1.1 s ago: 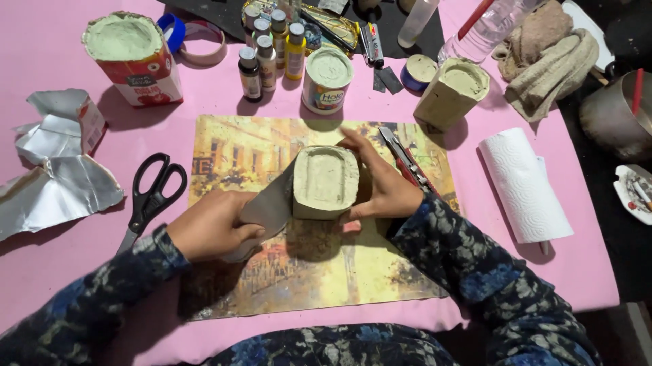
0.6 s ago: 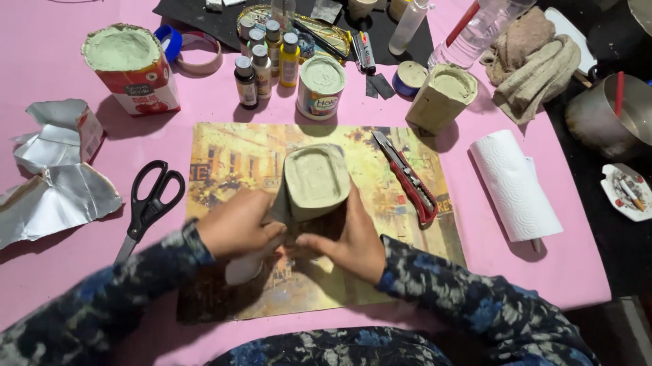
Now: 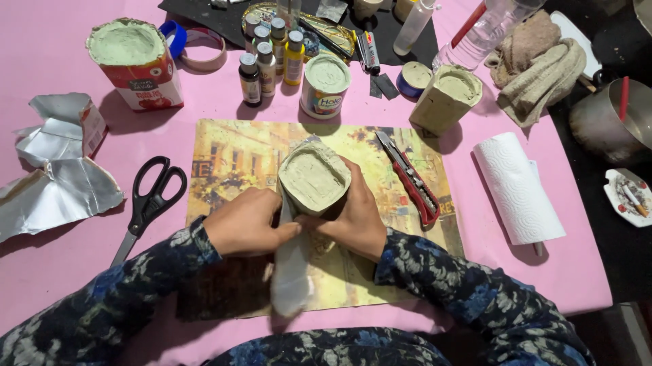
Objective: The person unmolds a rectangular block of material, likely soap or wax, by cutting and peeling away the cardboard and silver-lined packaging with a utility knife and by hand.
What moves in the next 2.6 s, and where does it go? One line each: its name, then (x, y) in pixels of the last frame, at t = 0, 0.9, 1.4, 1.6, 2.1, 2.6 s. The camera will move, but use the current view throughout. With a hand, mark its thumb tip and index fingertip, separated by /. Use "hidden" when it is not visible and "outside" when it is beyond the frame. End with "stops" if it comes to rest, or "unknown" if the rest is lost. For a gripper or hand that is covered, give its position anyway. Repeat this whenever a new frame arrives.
pale green rectangular molded block: (314, 179) (315, 183) (315, 183) (315, 186) (335, 183) (364, 176)
silver-lined torn carton piece: (291, 244) (293, 251) (292, 246) (293, 249) (288, 238) (266, 230)
left hand: (300, 225)/(285, 212) (302, 224)/(272, 212) (290, 226)/(251, 222) (288, 229)/(257, 233) (273, 237)/(259, 245) (258, 224)/(249, 235)
right hand: (303, 219)/(330, 153) (302, 230)/(326, 155) (310, 221)/(327, 159) (310, 222)/(327, 161) (341, 220)/(345, 151) (388, 202)/(372, 145)

